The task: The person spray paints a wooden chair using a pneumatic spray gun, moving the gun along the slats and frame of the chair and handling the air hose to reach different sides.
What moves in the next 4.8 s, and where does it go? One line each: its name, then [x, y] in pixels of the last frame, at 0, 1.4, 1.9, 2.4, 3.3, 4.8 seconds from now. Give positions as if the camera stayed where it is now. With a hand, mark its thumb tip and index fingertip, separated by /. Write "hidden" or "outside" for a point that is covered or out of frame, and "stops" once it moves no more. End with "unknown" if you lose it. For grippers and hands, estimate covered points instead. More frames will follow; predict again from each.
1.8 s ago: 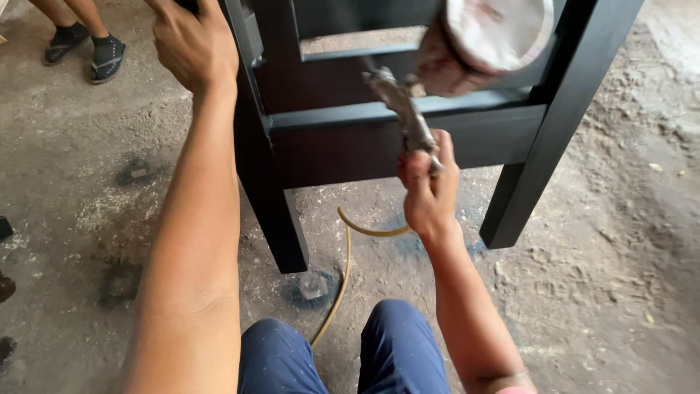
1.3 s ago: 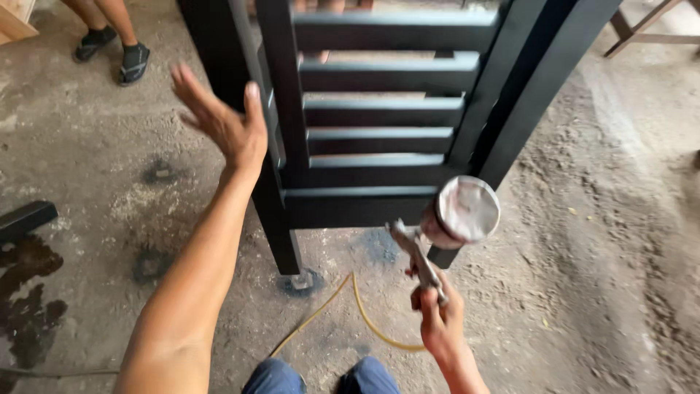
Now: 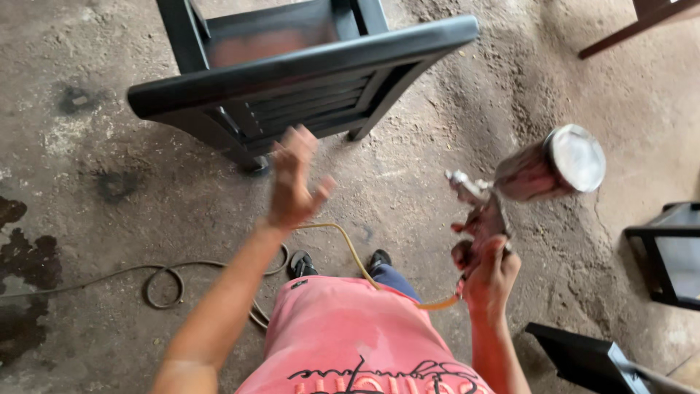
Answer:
pneumatic spray gun with paint cup: [501, 197] outside outside outside outside outside
yellow air hose: [341, 230] [476, 170] [454, 150] [567, 55] [498, 50] outside
left hand: [334, 181]/[317, 141] [401, 171]/[402, 168] [437, 194]/[432, 206] [576, 219]/[583, 221] [549, 99]/[539, 104] [559, 30]/[551, 36]
right hand: [506, 238]/[480, 209] outside outside outside outside outside

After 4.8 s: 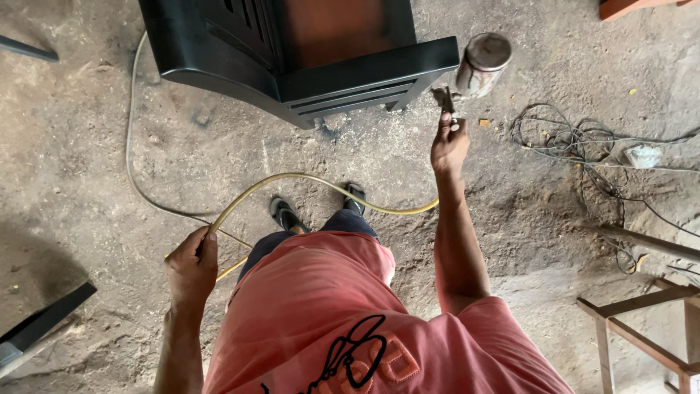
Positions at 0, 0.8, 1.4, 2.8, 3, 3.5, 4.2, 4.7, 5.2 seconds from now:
pneumatic spray gun with paint cup: [457, 94] [339, 136] [371, 122] [348, 35] [325, 17] [339, 69] outside outside outside
yellow air hose: [273, 177] [258, 206] [237, 203] [288, 160] [291, 164] [308, 170] [402, 176] [351, 77] [297, 28]
left hand: [210, 235]/[211, 228] [207, 265]/[209, 259] [209, 265]/[204, 262] [297, 223]/[292, 224] [315, 232]/[309, 235] [329, 242]/[324, 244] [424, 238]/[412, 239] [363, 155]/[351, 154] [303, 98]/[286, 85]
right hand: [450, 115]/[447, 122] [345, 164]/[350, 156] [373, 158]/[367, 158] [360, 59]/[367, 71] [356, 46]/[359, 57] [386, 81]/[366, 79] outside outside outside

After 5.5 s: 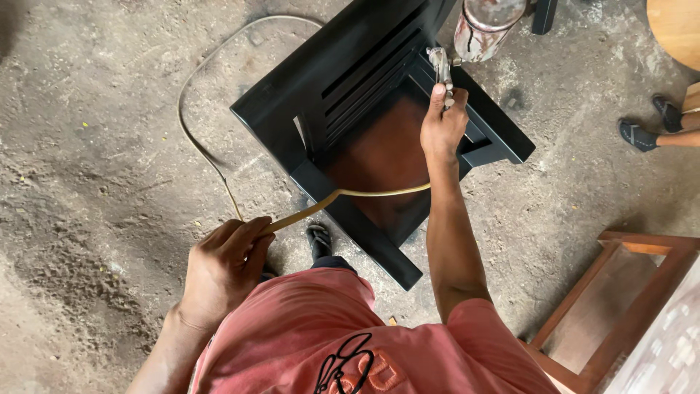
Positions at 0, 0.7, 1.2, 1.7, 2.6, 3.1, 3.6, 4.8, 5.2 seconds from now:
pneumatic spray gun with paint cup: [451, 61] [369, 187] [352, 200] [481, 162] [452, 129] [442, 126] [434, 132] [454, 169] [468, 154]
yellow air hose: [317, 206] [305, 189] [302, 208] [256, 345] [412, 310] [409, 295] [402, 282] [406, 282] [396, 272]
left hand: [270, 236]/[267, 220] [383, 235]/[386, 230] [369, 257]/[382, 232] [258, 348]/[254, 311] [400, 332]/[394, 314] [395, 315]/[393, 300] [392, 299]/[388, 283] [381, 299]/[377, 289] [376, 291]/[370, 281]
right hand: [439, 86]/[445, 94] [376, 239]/[374, 219] [360, 248]/[360, 227] [457, 200]/[454, 195] [446, 153]/[451, 151] [434, 149]/[442, 145] [428, 150]/[435, 147] [447, 187]/[445, 185] [466, 176]/[459, 177]

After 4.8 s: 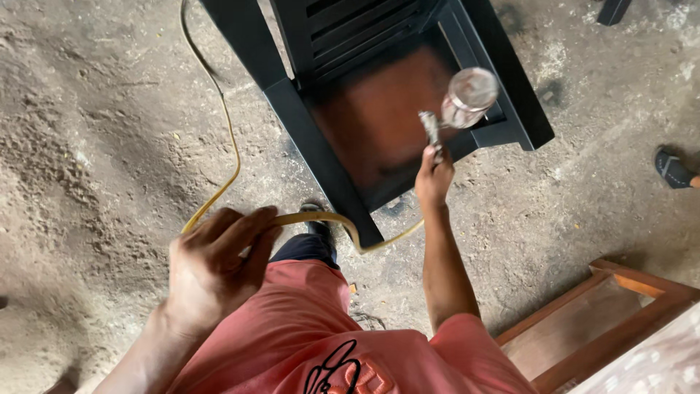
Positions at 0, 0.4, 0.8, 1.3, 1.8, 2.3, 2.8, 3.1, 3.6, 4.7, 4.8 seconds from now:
pneumatic spray gun with paint cup: [442, 125] [464, 111] [410, 103] [483, 187] [505, 156] [460, 4] outside outside [439, 28] [413, 51] [410, 57]
yellow air hose: [312, 216] [307, 203] [293, 237] [284, 351] [348, 314] [478, 206] [499, 201] [505, 199] [517, 193] [515, 182] [516, 182]
left hand: [273, 227]/[268, 212] [273, 218]/[268, 203] [246, 254]/[240, 236] outside [308, 364]/[300, 358] [465, 229]/[456, 221] [494, 222]/[481, 221] [503, 221]/[489, 220] [513, 212]/[501, 216] [516, 201]/[504, 206] [517, 200]/[505, 206]
right hand: [427, 144]/[428, 144] [453, 135]/[447, 138] [430, 140]/[418, 134] [490, 229]/[468, 220] [523, 194]/[497, 189] [483, 36]/[468, 47] [485, 21]/[466, 33] outside/[463, 10] [464, 49]/[454, 49] [438, 67]/[428, 65] [434, 71]/[425, 67]

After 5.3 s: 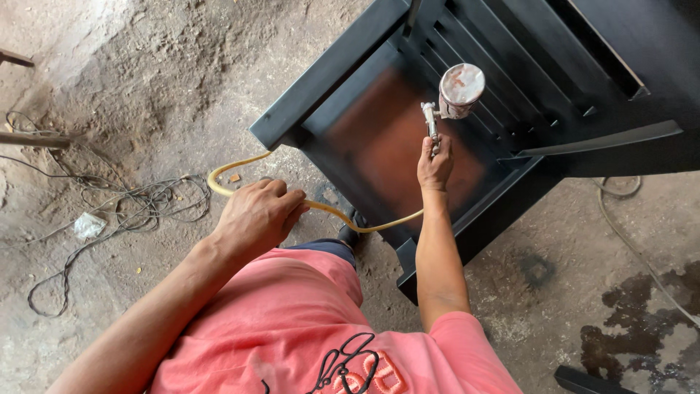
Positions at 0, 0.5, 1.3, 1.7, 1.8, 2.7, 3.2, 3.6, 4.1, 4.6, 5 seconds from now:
pneumatic spray gun with paint cup: [439, 113] [419, 94] [430, 118] [362, 177] [344, 189] [358, 258] [332, 239] [308, 273] [338, 301] [339, 302] [335, 291]
yellow air hose: [326, 208] [309, 204] [250, 193] [196, 172] [198, 176] [231, 219] [221, 220] [225, 247] [266, 262] [279, 274] [247, 250]
left hand: [306, 211]/[295, 205] [288, 207]/[276, 204] [221, 196]/[214, 194] [163, 163]/[159, 160] [171, 167]/[170, 167] [219, 206]/[217, 202] [210, 208]/[215, 205] [333, 206]/[341, 195] [390, 194]/[400, 171] [409, 227]/[422, 202] [285, 207]/[292, 183]
right hand: [426, 135]/[433, 137] [405, 120]/[413, 118] [412, 147]/[413, 140] [341, 202]/[340, 199] [323, 210]/[321, 208] [337, 262]/[336, 269] [310, 252]/[313, 248] [285, 285]/[295, 277] [319, 312]/[321, 301] [320, 315]/[325, 304] [315, 305]/[321, 294]

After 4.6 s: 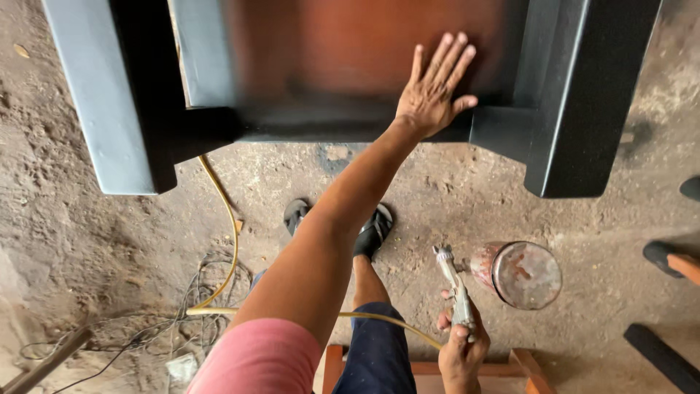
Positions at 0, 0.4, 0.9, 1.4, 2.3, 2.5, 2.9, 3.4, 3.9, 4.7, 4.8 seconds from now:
pneumatic spray gun with paint cup: [468, 279] [453, 277] [503, 347] [352, 268] [443, 208] [456, 203] [288, 192] [379, 177] [409, 172] [388, 162] [427, 162]
yellow air hose: [361, 315] [292, 331] [228, 370] [194, 331] [205, 359] [204, 353] [159, 347] [192, 329] [177, 307] [169, 296] [173, 291]
left hand: [467, 94]/[453, 42] [292, 226]/[273, 190] [337, 376]/[345, 346] [131, 325]/[137, 317] [170, 357]/[174, 342] [174, 355]/[174, 344] [131, 339]/[124, 332] [159, 321]/[153, 313] [147, 298]/[141, 291] [140, 282]/[137, 272] [144, 281]/[139, 273]
right hand: [463, 327]/[450, 294] [445, 327]/[436, 293] outside/[495, 318] [328, 312]/[331, 284] [417, 236]/[422, 238] [427, 225]/[438, 227] [277, 232]/[291, 229] [360, 212]/[368, 212] [383, 201]/[389, 206] [359, 192]/[370, 199] [397, 186]/[407, 197]

